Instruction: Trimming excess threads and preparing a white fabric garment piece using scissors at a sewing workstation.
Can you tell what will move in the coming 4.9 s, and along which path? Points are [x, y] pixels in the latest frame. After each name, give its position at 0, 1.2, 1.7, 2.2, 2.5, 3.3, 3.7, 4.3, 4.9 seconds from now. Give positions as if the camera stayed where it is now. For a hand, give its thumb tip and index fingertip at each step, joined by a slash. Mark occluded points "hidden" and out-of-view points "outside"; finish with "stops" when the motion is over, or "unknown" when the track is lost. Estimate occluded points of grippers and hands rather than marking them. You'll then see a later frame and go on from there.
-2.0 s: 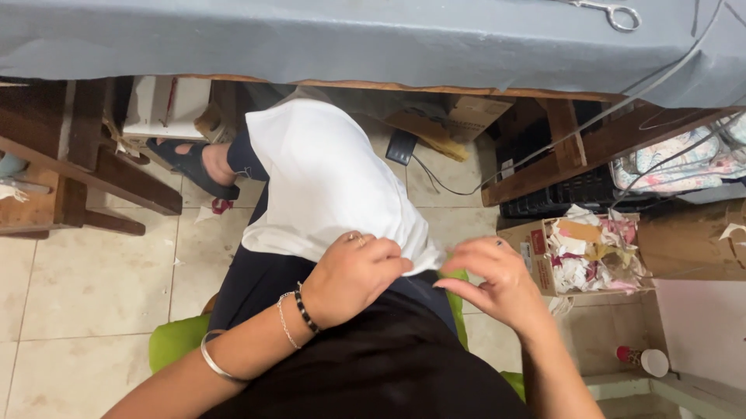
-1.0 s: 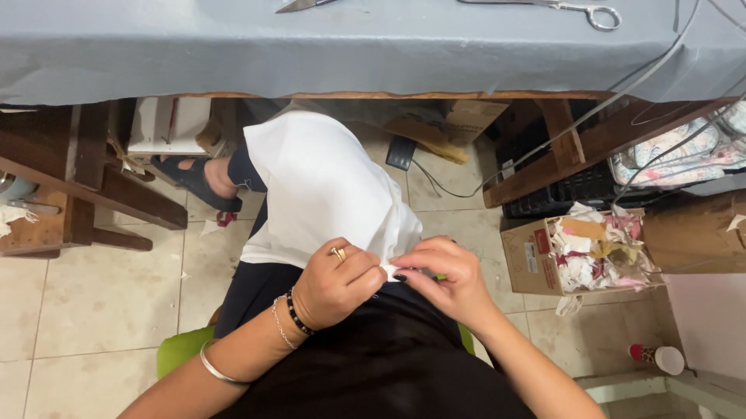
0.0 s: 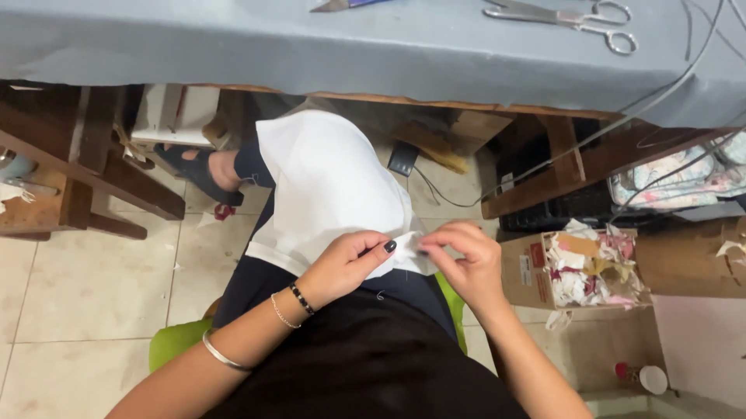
left hand: [387, 246]/[396, 252] [388, 252]/[396, 250] [380, 246]/[387, 245] [377, 242]/[385, 236] [366, 230]/[376, 218] [392, 233]/[398, 234] [398, 229]/[402, 227] [392, 229]/[400, 230] [389, 225]/[393, 223]
right hand: [419, 246]/[419, 237] [419, 309]/[419, 314] [448, 288]/[445, 291] [401, 257]/[403, 251] [413, 240]/[411, 240] [409, 194]/[407, 204] [400, 201]/[399, 212] [399, 188]/[399, 207] [425, 174]/[420, 180]

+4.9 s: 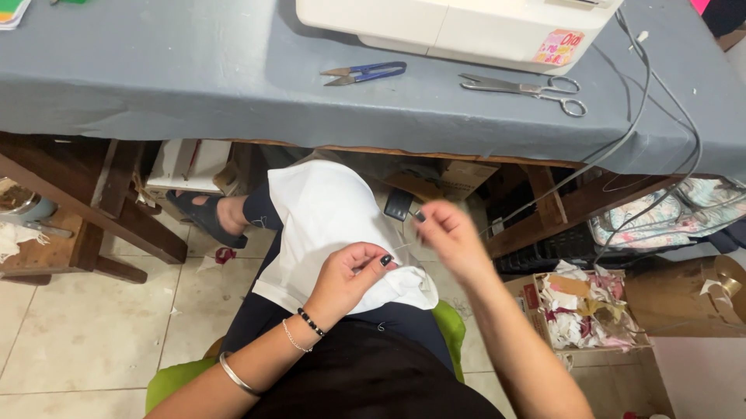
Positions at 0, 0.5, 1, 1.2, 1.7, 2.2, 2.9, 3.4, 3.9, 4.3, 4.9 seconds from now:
white fabric garment: [333, 230] [327, 227] [325, 231] [326, 231] [322, 234] [323, 231] [319, 220] [332, 239] [331, 230] [331, 223] [340, 235]
silver metal scissors: [532, 90] [525, 87] [538, 94] [554, 107] [497, 250] [445, 292] [443, 277] [675, 118] [610, 84] stops
left hand: [389, 259]/[393, 257] [370, 250]/[376, 249] [378, 255]/[384, 256] [380, 254]/[386, 255] [381, 253]/[389, 255] [392, 252]/[397, 252] [374, 231]/[378, 215] [395, 283]/[386, 269] [389, 266]/[395, 260] [359, 250]/[369, 241] [322, 249]/[328, 249]
right hand: [420, 213]/[416, 219] [557, 98]/[544, 84] [590, 117]/[560, 93] [586, 139]/[568, 105] [508, 304]/[511, 258] [461, 333]/[468, 302] [462, 315]/[462, 287] [672, 155]/[676, 127] [543, 154]/[538, 143] [443, 262]/[435, 255] [437, 265]/[428, 269]

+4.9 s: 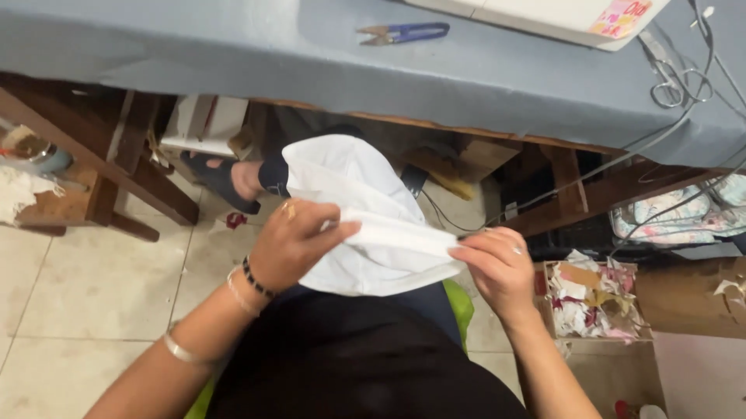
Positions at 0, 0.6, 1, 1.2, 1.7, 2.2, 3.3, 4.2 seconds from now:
white fabric garment: [361, 215] [358, 217] [357, 221] [355, 221] [359, 225] [364, 227] [372, 235] [371, 237]
left hand: [344, 229]/[350, 230] [362, 266]/[380, 256] [365, 261]/[376, 256] [369, 258]/[389, 258] [251, 282]/[228, 293] [312, 269]/[310, 237] [388, 233]/[399, 217] [392, 233]/[398, 235]
right hand: [459, 253]/[450, 256] [416, 245]/[418, 234] [523, 236]/[523, 240] [568, 265]/[583, 249] [520, 253]/[521, 256] [448, 279]/[446, 253] [479, 265]/[476, 260] [422, 241]/[422, 208]

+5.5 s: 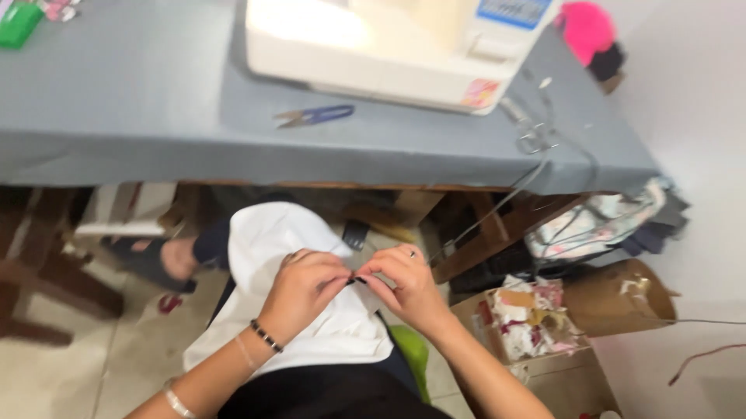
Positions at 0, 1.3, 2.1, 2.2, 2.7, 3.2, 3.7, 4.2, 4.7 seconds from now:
silver metal scissors: [525, 123] [438, 275] [386, 289] [386, 289] [384, 288] [459, 262] [528, 138] [515, 132] [515, 132]
left hand: [347, 282]/[352, 276] [346, 271]/[341, 274] [346, 260]/[348, 264] [346, 260]/[348, 262] [345, 258]/[347, 259] [141, 246]/[147, 248] [214, 292]/[218, 271] [302, 267]/[307, 264] [308, 287]/[306, 268]
right hand: [366, 270]/[367, 269] [433, 320]/[437, 309] [395, 324]/[407, 303] [392, 322]/[405, 300] [390, 320]/[404, 301] [471, 309]/[466, 296] [539, 159]/[539, 138] [353, 268]/[346, 260] [345, 288]/[348, 277]

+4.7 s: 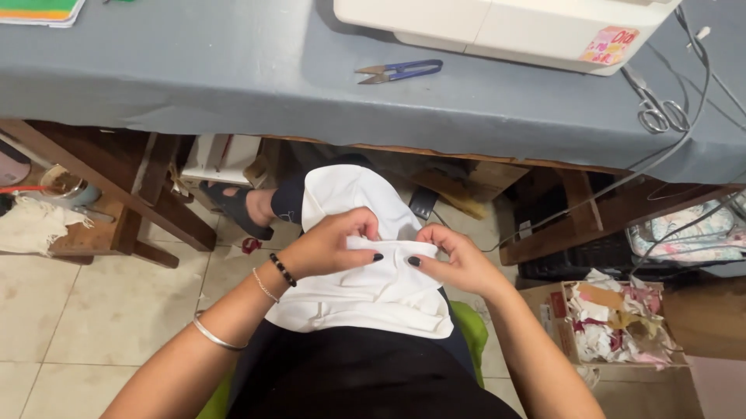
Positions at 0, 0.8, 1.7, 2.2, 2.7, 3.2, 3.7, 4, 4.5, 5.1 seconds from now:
white fabric garment: [364, 256] [366, 256] [364, 259] [362, 257] [377, 262] [390, 257] [371, 260] [372, 258] [370, 259] [415, 203]
left hand: [375, 255]/[375, 237] [374, 253]/[379, 248] [349, 295]/[350, 291] [340, 293]/[342, 287] [354, 312]/[342, 291] [276, 171]/[270, 166] [308, 307]/[305, 294] [303, 306]/[305, 290] [322, 278]/[316, 267] [255, 191]/[272, 174]
right hand: [412, 262]/[415, 251] [434, 250]/[432, 245] [433, 297]/[429, 286] [413, 307]/[422, 302] [437, 275]/[423, 271] [555, 187]/[549, 187] [469, 297]/[462, 287] [453, 326]/[447, 308] [447, 292]/[450, 282] [601, 165]/[585, 144]

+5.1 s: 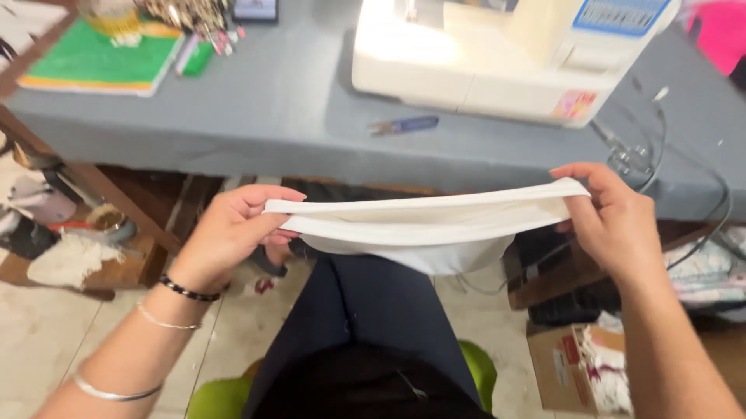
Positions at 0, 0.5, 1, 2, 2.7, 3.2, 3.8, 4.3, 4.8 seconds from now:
white fabric garment: [420, 230] [400, 163] [408, 140] [395, 182] [367, 269] [366, 265] [368, 268] [362, 269] [365, 263]
left hand: [288, 213]/[302, 200] [188, 72]/[218, 73] [154, 49]/[172, 50] [180, 133]/[187, 128] [282, 321]/[280, 311] [317, 309]/[323, 305] [310, 297]/[313, 300] [328, 315]/[331, 310] [334, 307]/[340, 300]
right hand: [573, 193]/[560, 177] [637, 94]/[635, 83] [655, 54]/[644, 51] [603, 117]/[598, 128] [469, 318]/[471, 308] [450, 302]/[443, 297] [453, 286]/[448, 289] [435, 312]/[431, 303] [415, 314]/[412, 306]

